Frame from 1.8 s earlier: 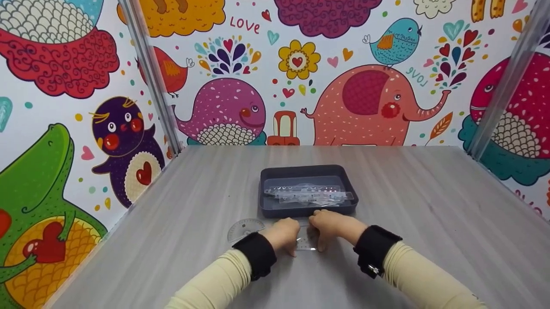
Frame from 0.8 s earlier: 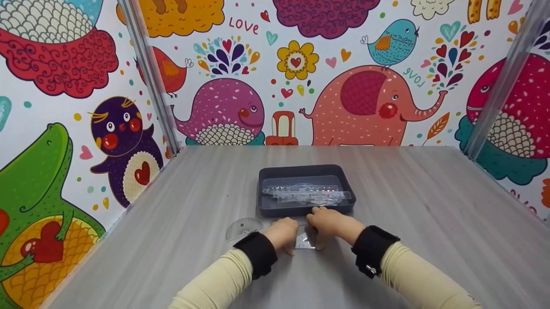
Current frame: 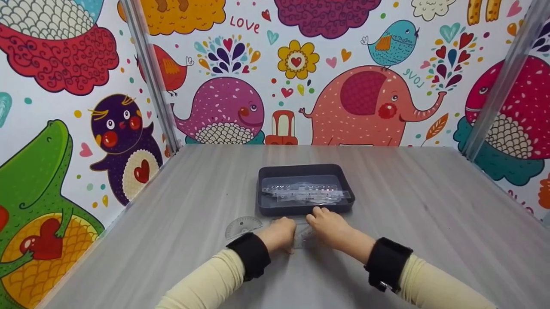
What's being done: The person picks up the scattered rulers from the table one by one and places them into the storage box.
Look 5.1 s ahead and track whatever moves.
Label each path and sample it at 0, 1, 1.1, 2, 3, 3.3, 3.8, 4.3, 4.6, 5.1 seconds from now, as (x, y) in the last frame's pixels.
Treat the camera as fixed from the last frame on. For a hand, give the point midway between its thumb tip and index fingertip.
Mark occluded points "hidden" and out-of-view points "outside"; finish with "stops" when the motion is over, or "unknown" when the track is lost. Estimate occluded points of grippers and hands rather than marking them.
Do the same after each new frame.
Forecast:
clear triangular ruler: (304, 235) (314, 219) (313, 213) (314, 195) (314, 195) (312, 195) hidden hidden hidden hidden
clear straight ruler: (300, 221) (300, 221) (300, 221) (300, 221) (300, 221) (300, 221) (300, 221) (300, 221) (300, 221) (312, 226)
clear semicircular protractor: (242, 227) (242, 227) (242, 227) (242, 227) (242, 227) (242, 227) (242, 227) (242, 226) (250, 226) (279, 234)
left hand: (289, 250) (297, 230) (297, 220) (298, 199) (300, 202) (300, 209) (270, 237) (260, 244) (266, 245) (296, 259)
right hand: (316, 233) (324, 213) (325, 206) (328, 193) (328, 196) (327, 207) (339, 232) (338, 235) stops

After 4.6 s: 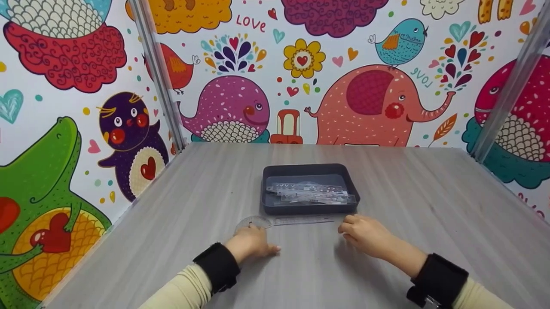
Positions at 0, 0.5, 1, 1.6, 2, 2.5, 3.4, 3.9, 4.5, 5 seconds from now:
clear straight ruler: (303, 221) (315, 226) (336, 229) (340, 227) (345, 223) (345, 223) hidden hidden (337, 231) (336, 232)
clear semicircular protractor: (253, 225) (282, 233) (308, 234) (309, 236) (308, 236) hidden hidden (309, 235) (315, 236) (315, 236)
left hand: (269, 244) (299, 258) (322, 269) (299, 238) (302, 241) stops
right hand: (341, 238) (342, 238) (343, 238) (320, 235) (310, 242) (308, 241) (306, 240) (314, 238) (348, 232) (350, 233)

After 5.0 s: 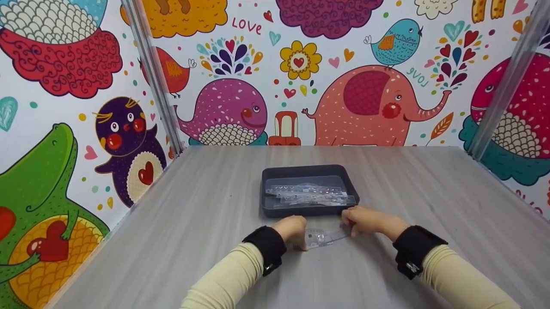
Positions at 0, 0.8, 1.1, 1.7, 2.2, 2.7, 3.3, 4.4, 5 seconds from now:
clear straight ruler: (336, 233) (332, 234) (325, 205) (302, 176) (289, 189) (291, 193) (292, 192) hidden hidden
right hand: (351, 234) (349, 234) (347, 211) (314, 182) (298, 190) (303, 196) (305, 185) (312, 246) (314, 245)

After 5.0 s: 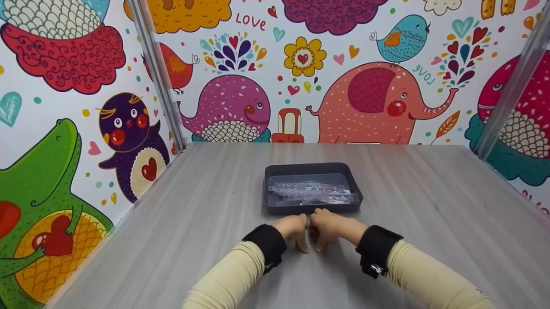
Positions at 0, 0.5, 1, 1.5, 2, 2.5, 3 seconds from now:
clear semicircular protractor: (311, 238) (311, 239) (310, 241) (313, 236) (315, 234) (320, 224) (314, 187)
left hand: (305, 240) (304, 241) (304, 242) (306, 243) (308, 244) (309, 238) (307, 194)
right hand: (316, 243) (316, 242) (315, 242) (316, 241) (321, 235) (327, 223) (323, 187)

